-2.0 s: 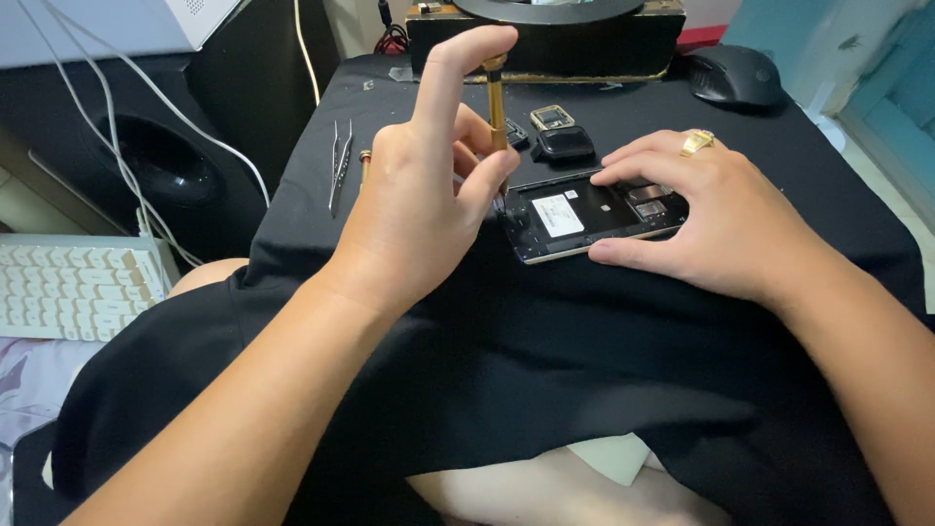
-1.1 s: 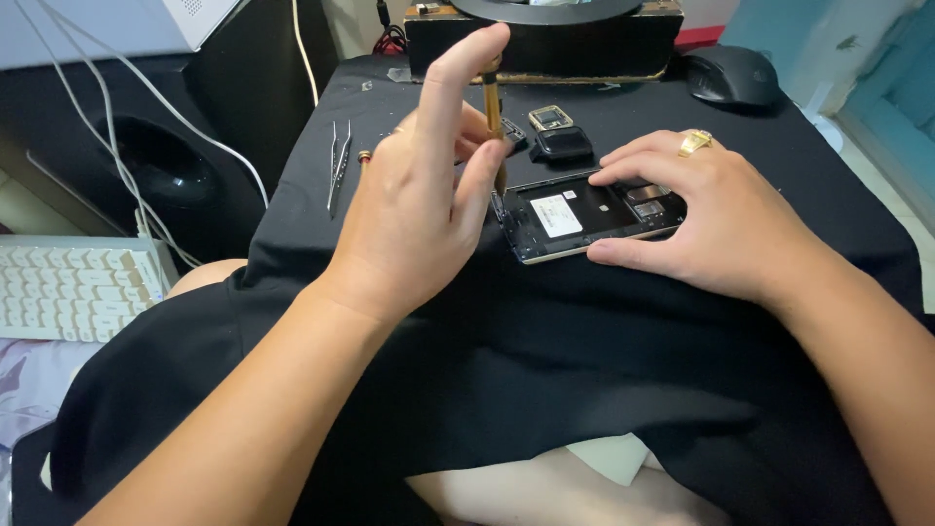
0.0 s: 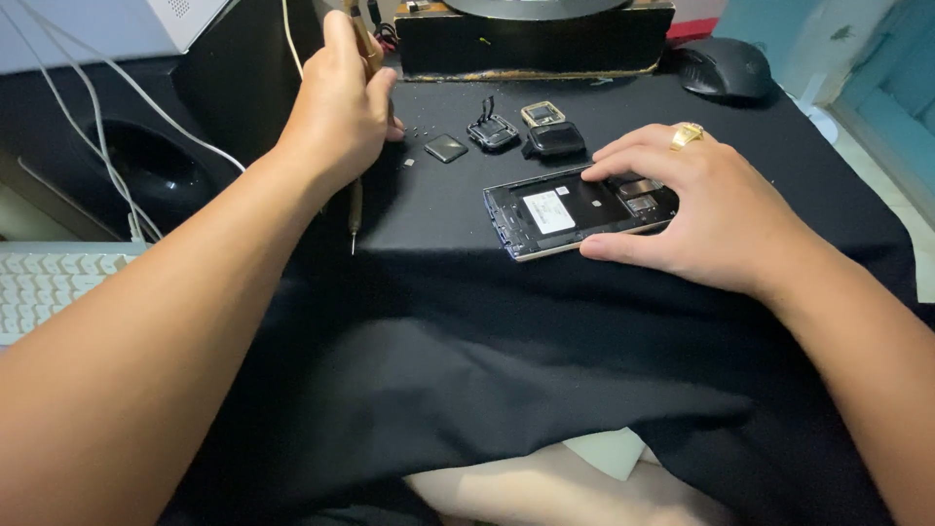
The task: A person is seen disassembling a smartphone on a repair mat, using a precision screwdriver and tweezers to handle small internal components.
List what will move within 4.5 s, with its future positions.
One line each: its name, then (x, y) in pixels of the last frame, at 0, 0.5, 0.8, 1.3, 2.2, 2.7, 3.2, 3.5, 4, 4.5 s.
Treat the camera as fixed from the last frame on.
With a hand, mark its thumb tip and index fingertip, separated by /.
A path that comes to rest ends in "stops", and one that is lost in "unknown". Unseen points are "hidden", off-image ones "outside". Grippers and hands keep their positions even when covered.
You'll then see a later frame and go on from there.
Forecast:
gold precision screwdriver with black collar: (371, 58) (383, 58) (471, 117) (519, 123) (514, 125) (499, 106) (357, 50) (360, 50) (461, 126) (463, 137)
left hand: (393, 66)/(371, 56) (403, 70)/(387, 43) (494, 134)/(455, 33) (511, 144)/(536, 34) (524, 159)/(523, 29) (508, 145)/outside (385, 66)/(363, 52) (384, 60)/(368, 47) (478, 152)/(443, 56) (487, 162)/(447, 50)

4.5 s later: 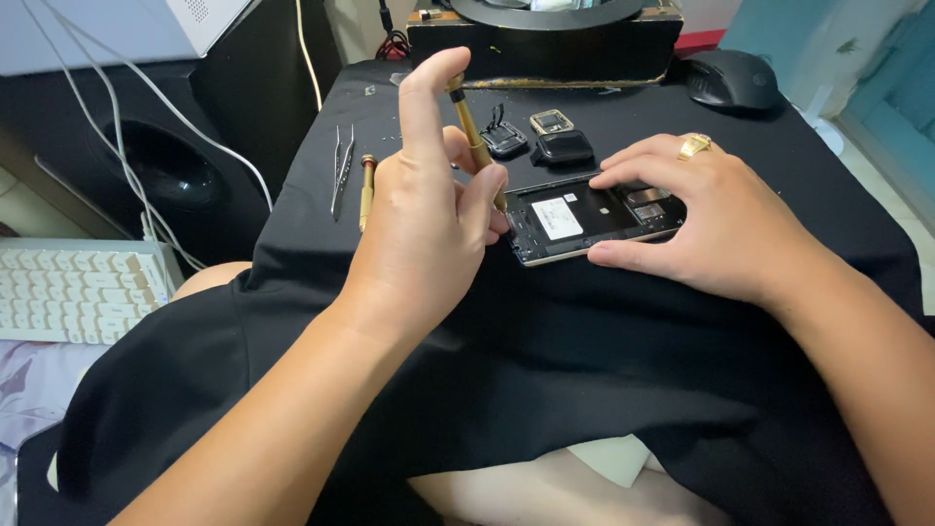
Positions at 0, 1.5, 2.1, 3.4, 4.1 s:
gold precision screwdriver with black collar: (476, 146) (510, 159) (365, 61) (495, 164) (545, 165)
left hand: (499, 171)/(463, 62) (527, 198)/(515, 57) (391, 71)/(376, 57) (519, 189)/(485, 74) (552, 201)/(572, 83)

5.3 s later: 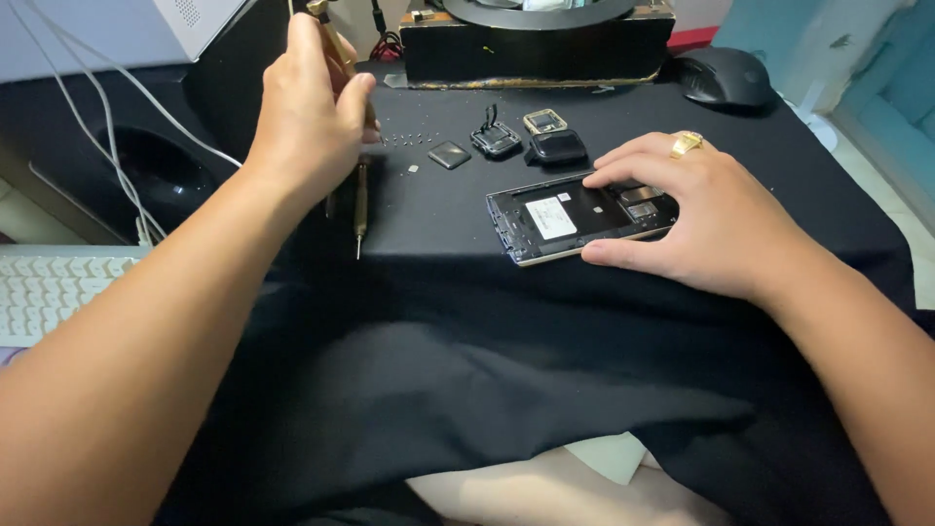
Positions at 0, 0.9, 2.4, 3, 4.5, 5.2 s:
gold precision screwdriver with black collar: (342, 64) (448, 133) (496, 169) (491, 168) (500, 171) (521, 164)
left hand: (368, 75)/(345, 59) (468, 165)/(429, 70) (513, 202)/(486, 75) (511, 196)/(482, 79) (508, 190)/(501, 85) (530, 197)/(543, 78)

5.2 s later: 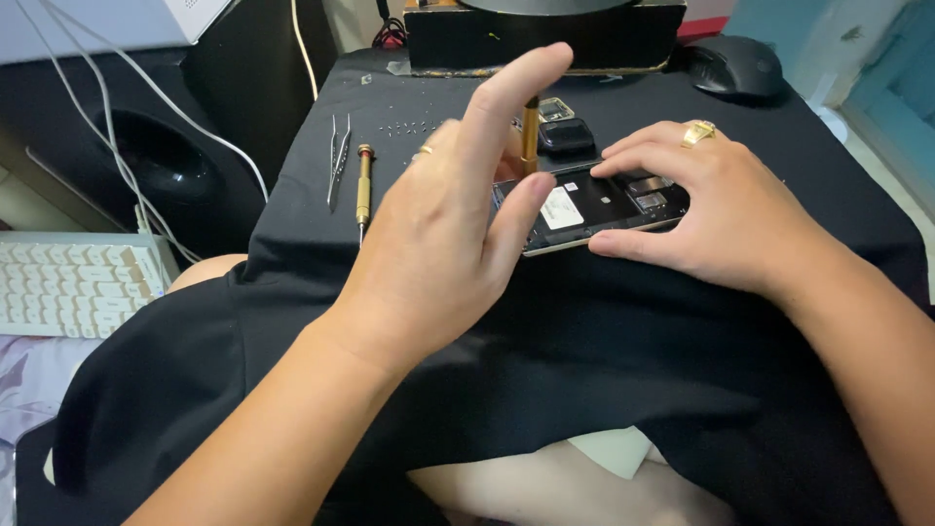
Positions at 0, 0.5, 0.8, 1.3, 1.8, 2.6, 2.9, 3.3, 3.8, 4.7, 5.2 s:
gold precision screwdriver with black collar: (530, 152) (519, 162) (450, 98) (345, 54) (332, 51) (370, 107) (326, 55) (341, 56) (349, 40) (471, 130) (471, 129)
opened black smartphone: (596, 205) (596, 205) (596, 205) (596, 205) (613, 208) (613, 192) (615, 195) (602, 194) (599, 193) (611, 191) (611, 191)
left hand: (539, 187)/(556, 60) (532, 205)/(526, 55) (479, 136)/(425, 12) (365, 63)/(344, 44) (350, 52)/(324, 40) (400, 119)/(381, 86) (342, 65)/(316, 32) (362, 66)/(333, 36) (363, 47)/(337, 22) (481, 126)/(436, 83) (485, 127)/(441, 78)
right hand: (598, 246)/(594, 181) (598, 246)/(596, 180) (600, 246)/(595, 183) (599, 248)/(595, 184) (615, 251)/(618, 188) (638, 176)/(652, 129) (628, 223)/(633, 142) (601, 226)/(626, 157) (581, 205)/(623, 159) (540, 182)/(550, 185) (541, 183)/(546, 184)

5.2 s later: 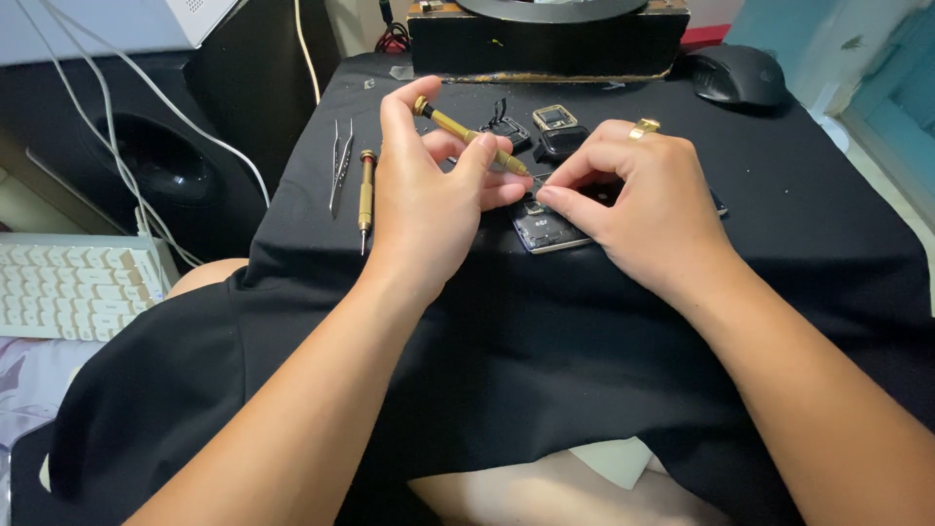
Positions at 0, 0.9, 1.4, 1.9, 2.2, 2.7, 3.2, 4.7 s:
gold precision screwdriver with black collar: (473, 139) (474, 107) (498, 100) (518, 103) (509, 98) (518, 98) (341, 63) (473, 135)
left hand: (487, 138)/(443, 88) (483, 119)/(458, 24) (522, 123)/(504, 21) (531, 123)/(540, 25) (520, 106)/(525, 23) (527, 120)/(539, 26) (348, 59)/outside (474, 131)/(432, 79)
right hand: (542, 193)/(547, 194) (509, 244)/(517, 190) (510, 243)/(512, 195) (511, 238)/(510, 192) (511, 239)/(506, 196) (511, 239)/(514, 198) (513, 235)/(503, 198) (535, 196)/(539, 187)

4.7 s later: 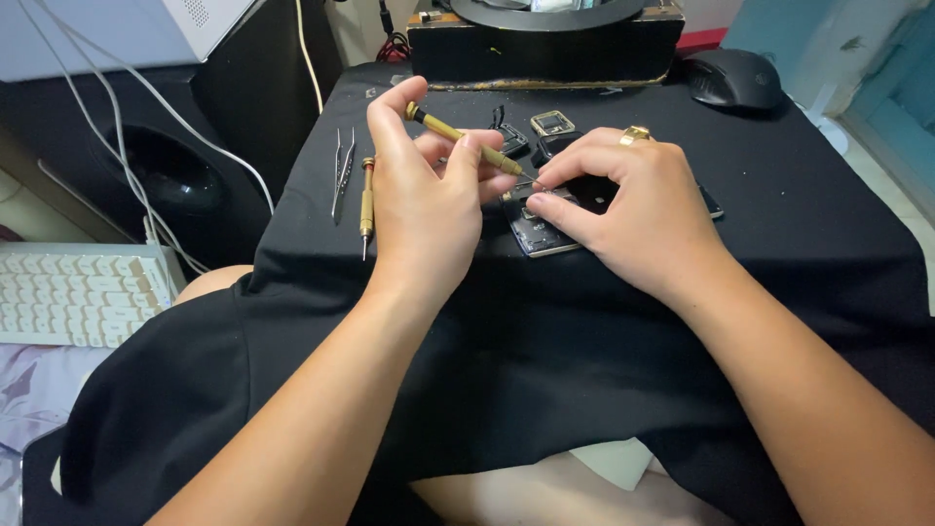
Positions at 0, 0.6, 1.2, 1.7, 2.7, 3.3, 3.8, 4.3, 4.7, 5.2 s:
gold precision screwdriver with black collar: (469, 143) (469, 140) (476, 133) (495, 135) (533, 148) (534, 147) (433, 71) (347, 83) (391, 73) (489, 127)
left hand: (470, 139)/(429, 89) (476, 135)/(438, 78) (486, 127)/(447, 64) (519, 151)/(476, 54) (534, 163)/(553, 79) (557, 169)/(551, 72) (447, 93)/(412, 39) (359, 80)/(327, 18) (402, 69)/(359, 29) (504, 127)/(471, 49)
right hand: (530, 201)/(535, 192) (541, 195)/(543, 197) (539, 198)/(544, 200) (548, 195)/(532, 197) (547, 194)/(539, 198) (554, 191)/(542, 197) (551, 193)/(536, 201) (552, 191)/(538, 197) (568, 179)/(550, 170) (563, 192)/(534, 193)

